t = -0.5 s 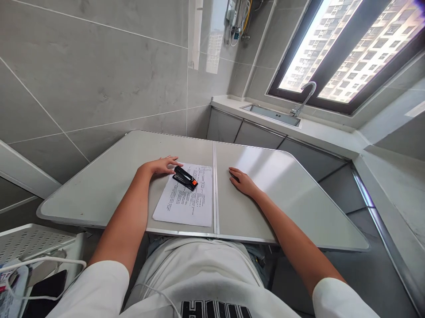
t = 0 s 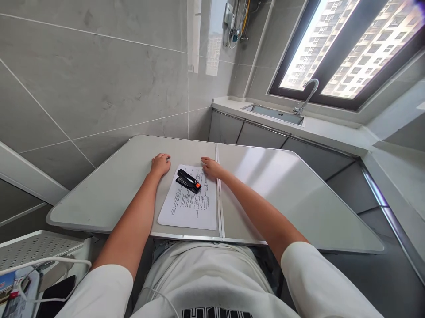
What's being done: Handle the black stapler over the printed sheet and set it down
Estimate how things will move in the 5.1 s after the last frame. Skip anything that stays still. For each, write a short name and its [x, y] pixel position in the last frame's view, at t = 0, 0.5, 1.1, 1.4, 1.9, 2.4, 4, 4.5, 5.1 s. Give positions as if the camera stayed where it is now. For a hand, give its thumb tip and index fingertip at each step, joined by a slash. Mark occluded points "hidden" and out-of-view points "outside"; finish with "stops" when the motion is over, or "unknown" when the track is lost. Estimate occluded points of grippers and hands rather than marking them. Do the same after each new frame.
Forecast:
black stapler: [189, 181] [189, 181] [189, 181] [189, 181] [189, 181] [189, 181] [189, 180] [193, 182] [206, 184]
printed paper sheet: [191, 198] [191, 198] [191, 198] [191, 198] [191, 198] [191, 198] [192, 195] [197, 197] [210, 200]
left hand: [169, 161]/[171, 158] [168, 161]/[170, 158] [168, 161]/[170, 158] [169, 161]/[171, 158] [168, 161]/[170, 158] [171, 158]/[173, 158] [191, 164]/[190, 165] [192, 166]/[194, 166] [192, 168]/[195, 169]
right hand: [203, 166]/[200, 164] [203, 159]/[199, 155] [248, 168]/[247, 172] [247, 168]/[247, 171] [247, 168]/[247, 173] [247, 168]/[247, 173] [212, 183]/[221, 188] [218, 184]/[224, 190] [232, 188]/[237, 191]

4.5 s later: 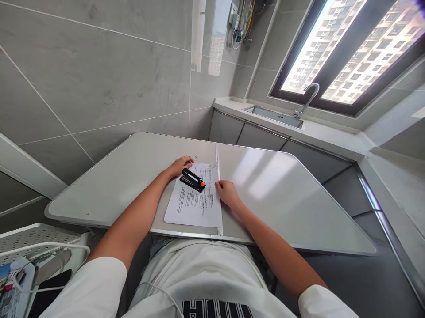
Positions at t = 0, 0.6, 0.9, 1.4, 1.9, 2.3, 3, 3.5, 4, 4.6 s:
black stapler: [193, 180] [205, 183] [208, 183] [211, 183] [211, 183] [212, 180] stops
printed paper sheet: [196, 195] [209, 199] [213, 199] stops
left hand: [192, 165]/[194, 164] [192, 167]/[195, 168] [195, 171]/[198, 171] [198, 176]/[199, 176] stops
right hand: [217, 183]/[223, 189] [230, 187]/[236, 191] [234, 189]/[240, 190] [236, 187]/[240, 190] [216, 176]/[220, 177] [212, 184]/[213, 179] [228, 169]/[224, 174] [232, 173]/[231, 183] [230, 173]/[232, 183] [227, 180]/[224, 181]

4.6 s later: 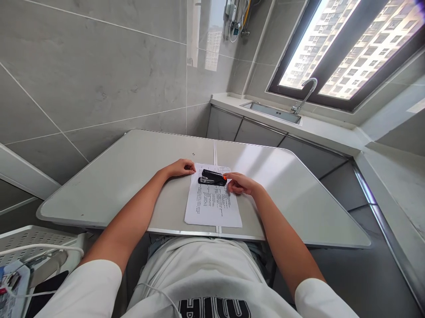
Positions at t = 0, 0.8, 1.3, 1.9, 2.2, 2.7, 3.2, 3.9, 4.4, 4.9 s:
left hand: [194, 174]/[195, 173] [195, 174]/[194, 173] [195, 157]/[197, 160] [192, 151]/[210, 156] [189, 150]/[207, 155] [178, 145]/[192, 155] [190, 146]/[200, 160] [210, 163]/[219, 177] [192, 159]/[192, 160] [190, 163]/[192, 157]

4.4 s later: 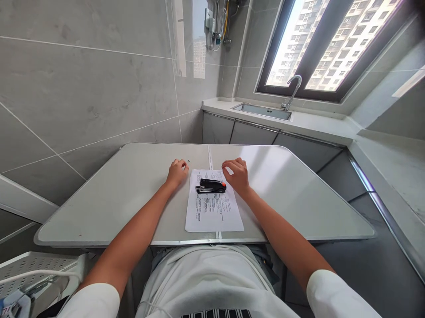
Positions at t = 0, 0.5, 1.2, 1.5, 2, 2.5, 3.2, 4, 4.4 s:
left hand: [187, 166]/[188, 168] [186, 170]/[188, 164] [190, 172]/[194, 166] [189, 171]/[192, 166] [188, 170]/[192, 166] [188, 170]/[190, 172] [195, 168]/[198, 170] stops
right hand: [226, 167]/[223, 169] [236, 165]/[233, 165] [240, 167]/[238, 168] [239, 168]/[238, 168] [239, 169]/[238, 169] [240, 170]/[238, 170] [238, 170]/[237, 170] [234, 171]/[234, 172] [235, 170]/[236, 174]

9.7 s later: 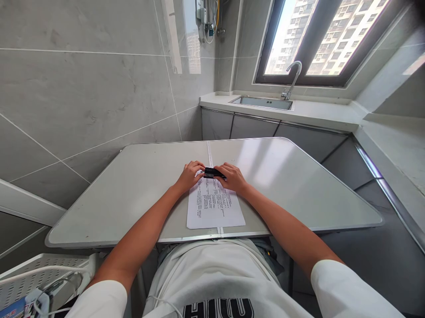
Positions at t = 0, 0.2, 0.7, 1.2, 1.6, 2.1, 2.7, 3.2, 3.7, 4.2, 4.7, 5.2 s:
black stapler: [214, 173] [214, 173] [214, 173] [215, 173] [215, 174] [217, 172] [217, 171] [220, 171] [219, 174] [218, 175] [240, 161] [240, 167]
right hand: [215, 176]/[213, 170] [215, 176]/[213, 171] [215, 175]/[213, 170] [215, 175]/[214, 170] [215, 177]/[212, 171] [216, 174]/[215, 169] [217, 173]/[216, 168] [220, 172]/[219, 167] [219, 175]/[217, 169] [217, 176]/[215, 170] [239, 163]/[240, 157] [240, 169]/[237, 163]

